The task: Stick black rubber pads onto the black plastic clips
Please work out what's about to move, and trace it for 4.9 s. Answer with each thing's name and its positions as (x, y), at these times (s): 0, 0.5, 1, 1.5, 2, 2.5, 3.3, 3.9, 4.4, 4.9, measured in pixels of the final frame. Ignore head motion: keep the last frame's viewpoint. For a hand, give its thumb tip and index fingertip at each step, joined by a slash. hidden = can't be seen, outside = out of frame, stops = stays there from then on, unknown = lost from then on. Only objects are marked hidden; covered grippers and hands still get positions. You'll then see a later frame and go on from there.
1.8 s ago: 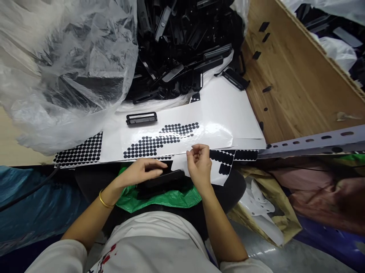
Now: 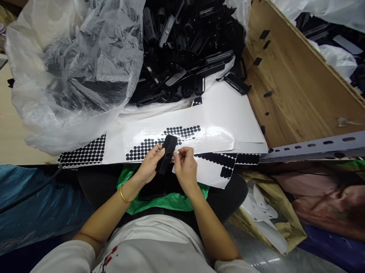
black plastic clip: (167, 155) (175, 157) (176, 157) (178, 157) (177, 157) (175, 158) (170, 157) (161, 187) hidden hidden
black plastic clip: hidden hidden hidden hidden hidden hidden hidden hidden (152, 103) (143, 122)
oblong black rubber pad: hidden (224, 172) (224, 171) (188, 173) (177, 167) (175, 166) hidden hidden hidden hidden
left hand: (168, 148)/(166, 150) (175, 151)/(176, 151) (177, 152)/(178, 151) (178, 158)/(180, 150) (177, 159)/(180, 150) (176, 161)/(179, 150) (173, 170)/(171, 145) (149, 104)/(145, 85) (147, 111)/(147, 93) (148, 136)/(158, 132)
right hand: (177, 153)/(179, 154) (224, 170)/(228, 170) (222, 170)/(224, 167) (193, 167)/(195, 171) (180, 163)/(185, 163) (179, 163)/(182, 165) (182, 160)/(184, 158) (184, 153)/(185, 154) (183, 154)/(184, 156) (180, 145)/(180, 145)

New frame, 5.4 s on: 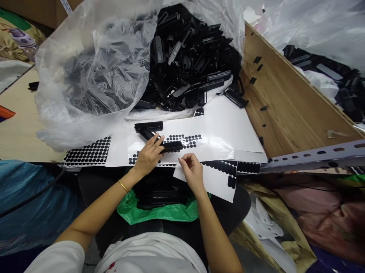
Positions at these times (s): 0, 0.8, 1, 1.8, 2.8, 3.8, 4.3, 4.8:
black plastic clip: (170, 147) (171, 166) (170, 166) (172, 166) (173, 168) (173, 176) stops
oblong black rubber pad: hidden hidden hidden (228, 181) (218, 180) (180, 166) stops
left hand: (164, 152)/(168, 150) (171, 164)/(174, 160) (171, 164)/(173, 160) (172, 161)/(175, 162) (175, 165)/(175, 166) (176, 172)/(178, 163) (175, 171)/(177, 163) (177, 170)/(175, 165)
right hand: (180, 157)/(183, 161) (175, 163)/(176, 167) (175, 164)/(175, 168) (230, 179)/(239, 176) (223, 179)/(223, 182) (185, 163)/(189, 161) (184, 162)/(190, 162) (182, 163)/(186, 163)

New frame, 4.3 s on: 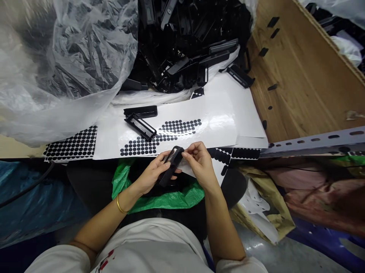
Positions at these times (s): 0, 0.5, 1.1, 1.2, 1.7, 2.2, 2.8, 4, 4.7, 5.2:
black plastic clip: (170, 166) (168, 167) (164, 168) (164, 167) (164, 170) (159, 175) hidden hidden hidden hidden
black plastic clip: (141, 127) (141, 127) (141, 127) (141, 127) (141, 127) (141, 127) (156, 144) (164, 151) (163, 151) (166, 152)
left hand: (173, 161)/(174, 152) (174, 160)/(172, 155) (173, 162)/(169, 158) (173, 161)/(168, 158) (173, 160)/(167, 158) (158, 155)/(157, 154) (157, 140)/(158, 143) (164, 145)/(164, 145) (165, 145)/(165, 147) (168, 144)/(168, 147)
right hand: (183, 151)/(189, 151) (180, 153)/(185, 153) (175, 156)/(175, 157) (177, 156)/(177, 154) (178, 155)/(180, 151) (178, 152)/(176, 154) (178, 139)/(177, 141) (169, 148)/(172, 152) (168, 150)/(169, 154) (217, 160)/(222, 161)

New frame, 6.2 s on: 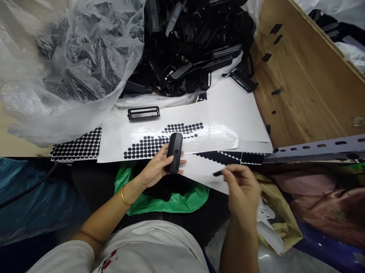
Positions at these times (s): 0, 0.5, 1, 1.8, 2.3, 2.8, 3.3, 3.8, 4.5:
black plastic clip: (143, 113) (143, 113) (143, 113) (143, 113) (143, 113) (144, 112) (160, 146) (167, 155) (162, 147)
oblong black rubber pad: (218, 174) (174, 166) (175, 165) hidden hidden hidden hidden hidden hidden
left hand: (175, 155)/(175, 143) (175, 157)/(177, 144) (175, 157)/(177, 143) (177, 164)/(172, 142) (173, 166)/(171, 144) (150, 121)/(152, 115) (162, 137)/(161, 142) (168, 146)/(169, 148) (163, 138)/(165, 139)
right hand: (223, 167)/(226, 169) (178, 162)/(184, 155) (178, 161)/(184, 155) (176, 161)/(177, 159) (196, 153)/(200, 144) (176, 167)/(181, 159) (175, 142)/(175, 142) (172, 152)/(173, 156) (176, 167)/(173, 163)

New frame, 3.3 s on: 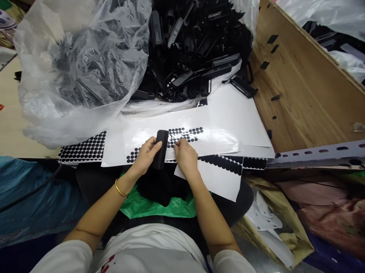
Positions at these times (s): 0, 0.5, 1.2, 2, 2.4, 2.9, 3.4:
black plastic clip: (160, 149) (167, 158) (163, 151) (164, 151) (166, 152) (173, 157) (173, 158)
oblong black rubber pad: hidden hidden hidden (186, 164) (185, 165) (174, 167) (172, 167)
left hand: (163, 141)/(162, 145) (169, 150)/(170, 151) (164, 141)/(166, 142) (165, 142)/(167, 142) (167, 147)/(169, 144) (173, 156)/(177, 150) (174, 158)/(176, 147)
right hand: (175, 145)/(175, 146) (172, 155)/(173, 159) (177, 170)/(174, 166) (188, 167)/(188, 163) (188, 163)/(189, 167) (177, 161)/(180, 167) (174, 162)/(177, 166)

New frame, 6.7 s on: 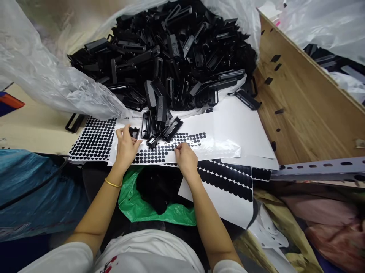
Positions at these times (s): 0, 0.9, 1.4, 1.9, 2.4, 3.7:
black plastic clip: (132, 133) (171, 169) (172, 169) (178, 170) (173, 178) (171, 178)
oblong black rubber pad: hidden hidden (193, 172) (191, 172) (183, 167) (180, 168)
left hand: (140, 140)/(135, 130) (171, 160)/(172, 158) (175, 157)/(175, 161) (181, 158)/(181, 160) (181, 165)/(181, 165) (183, 170)/(180, 166)
right hand: (176, 149)/(176, 148) (176, 166)/(176, 170) (196, 169)/(195, 170) (193, 170)/(193, 173) (186, 165)/(188, 170) (184, 164)/(185, 169)

